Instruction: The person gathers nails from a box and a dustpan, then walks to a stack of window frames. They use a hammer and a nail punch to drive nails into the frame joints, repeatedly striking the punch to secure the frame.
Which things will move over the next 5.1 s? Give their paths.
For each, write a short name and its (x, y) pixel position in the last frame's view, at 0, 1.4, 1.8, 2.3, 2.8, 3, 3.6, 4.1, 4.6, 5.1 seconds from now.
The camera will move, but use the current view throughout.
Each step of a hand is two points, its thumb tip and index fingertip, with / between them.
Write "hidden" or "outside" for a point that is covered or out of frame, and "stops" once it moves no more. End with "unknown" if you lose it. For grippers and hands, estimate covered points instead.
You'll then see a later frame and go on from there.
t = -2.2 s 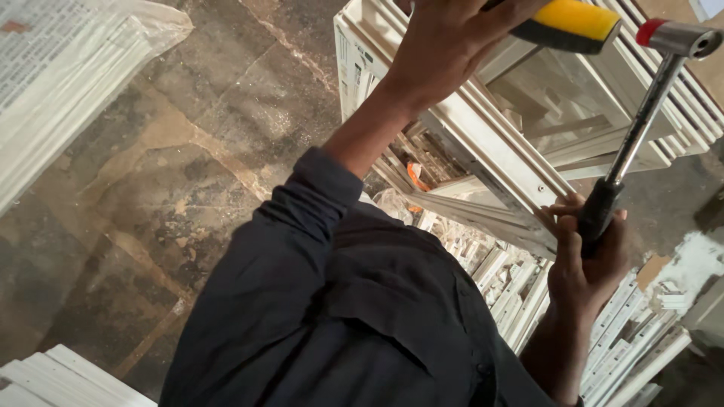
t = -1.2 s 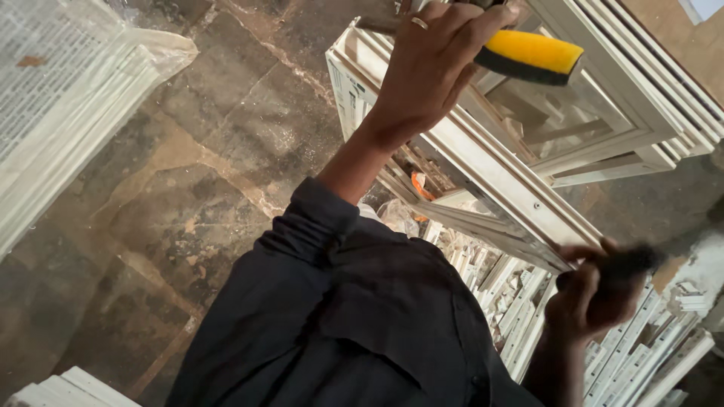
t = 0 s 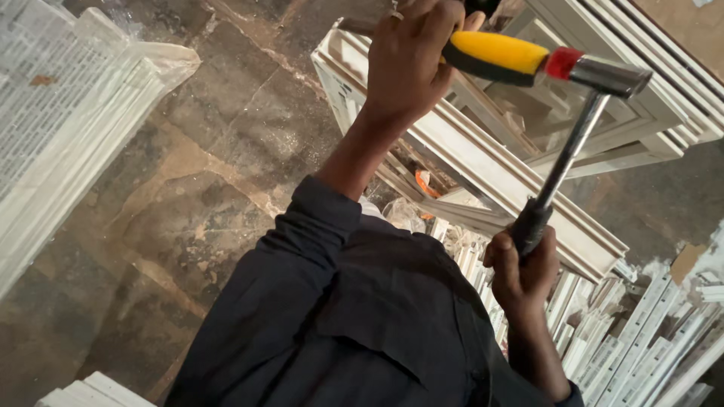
red-tipped steel hammer with black grip: (568, 155) (613, 167) (562, 160) (641, 228) (677, 275) (562, 159) (675, 241) (652, 264) (652, 269) (559, 150)
chisel with yellow and black handle: (450, 47) (454, 44) (452, 50) (457, 52) (457, 53) (456, 54) (462, 55) (466, 48) (466, 49) (457, 43)
left hand: (465, 28)/(457, 24) (472, 14)/(460, 22) (473, 23)/(460, 28) (489, 20)/(462, 37) (486, 28)/(462, 38) (487, 29)/(463, 42) (493, 31)/(470, 42) (496, 24)/(474, 28) (498, 23)/(473, 33) (487, 11)/(467, 21)
right hand: (511, 236)/(517, 236) (533, 232)/(533, 217) (511, 233)/(510, 226) (539, 258)/(526, 246) (565, 264)/(567, 248) (499, 234)/(505, 232) (556, 249)/(559, 235) (566, 251)/(573, 239) (553, 227)/(556, 226) (504, 218)/(515, 211)

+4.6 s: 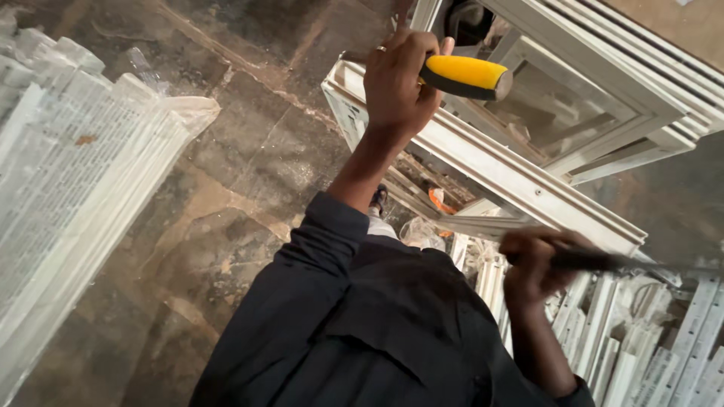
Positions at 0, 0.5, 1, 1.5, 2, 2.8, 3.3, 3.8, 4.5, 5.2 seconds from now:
red-tipped steel hammer with black grip: (645, 267) (540, 156) (656, 181) (604, 165) (556, 150) (701, 141) (671, 113) (686, 116) (678, 114) (659, 115)
chisel with yellow and black handle: (428, 70) (422, 66) (437, 69) (438, 58) (436, 54) (472, 55) (479, 44) (468, 43) (465, 45) (463, 51)
left hand: (453, 44)/(432, 55) (444, 35)/(428, 46) (449, 58)/(456, 43) (456, 36)/(452, 32) (446, 37)/(449, 25) (473, 63)/(487, 28) (481, 57)/(496, 20) (457, 51)/(485, 24) (458, 54)/(481, 28) (454, 59)/(477, 34)
right hand: (540, 231)/(544, 231) (494, 227)/(505, 220) (554, 222)/(567, 214) (525, 229)/(537, 216) (510, 223)/(518, 209) (603, 193)/(611, 189) (579, 188)/(593, 179) (584, 190)/(598, 180) (581, 191)/(596, 177) (573, 186)/(586, 175)

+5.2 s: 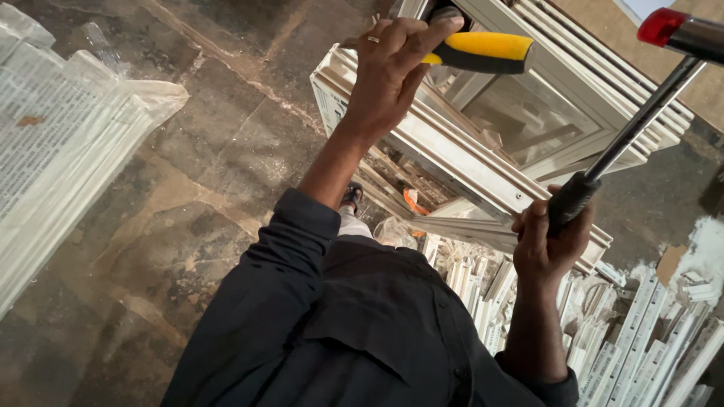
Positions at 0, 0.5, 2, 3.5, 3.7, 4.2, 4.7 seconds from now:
red-tipped steel hammer with black grip: (628, 136) (635, 141) (647, 232) (545, 152) (636, 219) (590, 166) (535, 143)
chisel with yellow and black handle: (439, 47) (426, 45) (429, 64) (427, 48) stops
left hand: (428, 57)/(455, 29) (425, 53)/(434, 17) (422, 67)/(423, 49) (422, 52)/(427, 33) stops
right hand: (540, 202)/(554, 191) (551, 205)/(559, 191) (540, 234)/(561, 225) (498, 223)/(512, 213) (522, 229)/(546, 215) (503, 221)/(519, 203) (493, 221)/(509, 202)

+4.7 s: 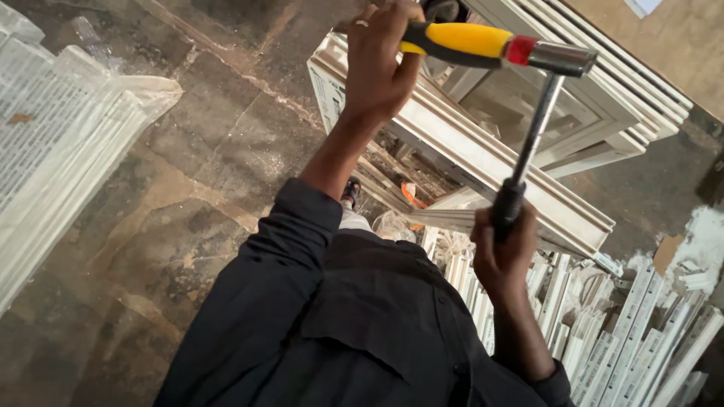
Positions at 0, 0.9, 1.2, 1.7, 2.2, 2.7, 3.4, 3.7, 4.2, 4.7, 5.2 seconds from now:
red-tipped steel hammer with black grip: (534, 138) (545, 132) (656, 151) (645, 114) (637, 116) (637, 115) (626, 135) (626, 134) (627, 132) stops
chisel with yellow and black handle: (423, 38) (409, 26) (436, 51) (433, 51) (423, 48) (426, 40) (426, 32) (428, 36) (422, 42) stops
left hand: (418, 39)/(420, 21) (410, 24)/(412, 6) (422, 57)/(440, 30) (420, 54)/(445, 27) (411, 54)/(434, 23) (417, 43)/(425, 17) (424, 40)/outside (427, 47)/(417, 3) (421, 51)/(411, 10) (424, 49)/(414, 13) (421, 49)/(414, 16)
right hand: (490, 218)/(507, 199) (499, 213)/(514, 200) (560, 176)/(589, 169) (554, 170)/(573, 162) (548, 171)/(567, 162) (551, 170)/(567, 163) (541, 189)/(559, 181) (540, 191)/(559, 180) (540, 192)/(560, 178) (541, 189)/(562, 176) (540, 185)/(559, 177)

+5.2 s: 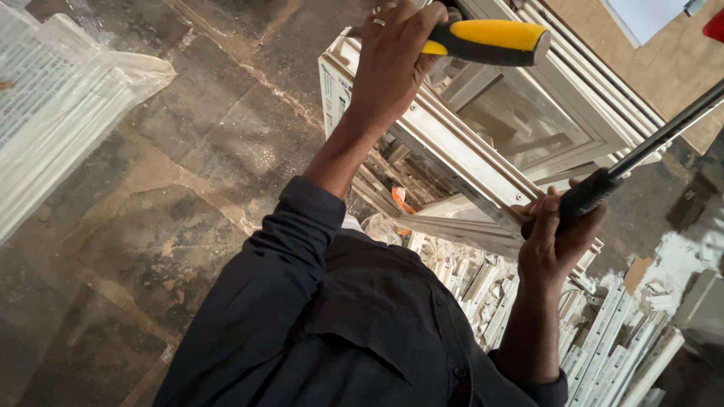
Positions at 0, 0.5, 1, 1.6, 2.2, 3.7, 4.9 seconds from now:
red-tipped steel hammer with black grip: (649, 145) (637, 146) (683, 221) (553, 153) (568, 166) (548, 137) (565, 148)
chisel with yellow and black handle: (446, 38) (442, 29) (441, 31) (442, 38) (442, 44) (436, 34) (423, 33)
left hand: (445, 44)/(443, 8) (443, 34)/outside (439, 38)/(434, 5) (442, 32)/(431, 21) (453, 31)/(431, 26) (444, 26)/(430, 7) (434, 24)/(420, 14)
right hand: (554, 197)/(573, 190) (549, 206)/(578, 192) (560, 223)/(598, 214) (491, 221)/(515, 202) (509, 231)/(532, 210) (496, 215)/(523, 196) (503, 223)/(542, 201)

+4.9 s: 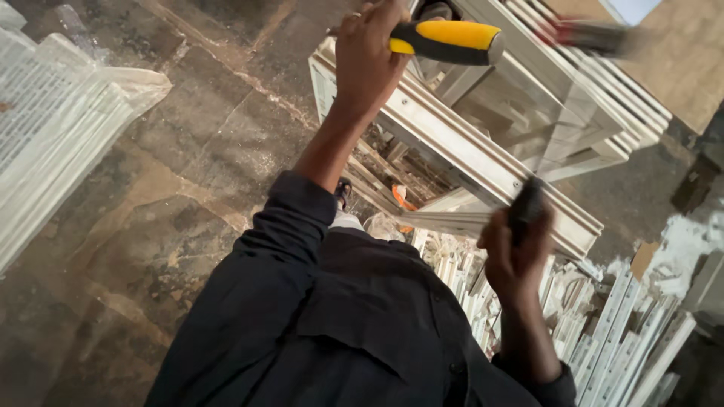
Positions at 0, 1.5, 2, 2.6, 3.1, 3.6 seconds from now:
red-tipped steel hammer with black grip: (554, 141) (617, 107) (623, 98) (600, 86) (589, 91) (592, 94)
chisel with yellow and black handle: (412, 38) hidden hidden outside (279, 14) (264, 13)
left hand: (421, 29)/(407, 20) outside outside/(284, 3) outside (300, 19)/(296, 15) (296, 22)/(287, 7)
right hand: (499, 217)/(535, 194) (535, 176)/(558, 159) (541, 167)/(564, 151) (530, 155)/(552, 139) (516, 160)/(541, 144) (519, 162)/(540, 146)

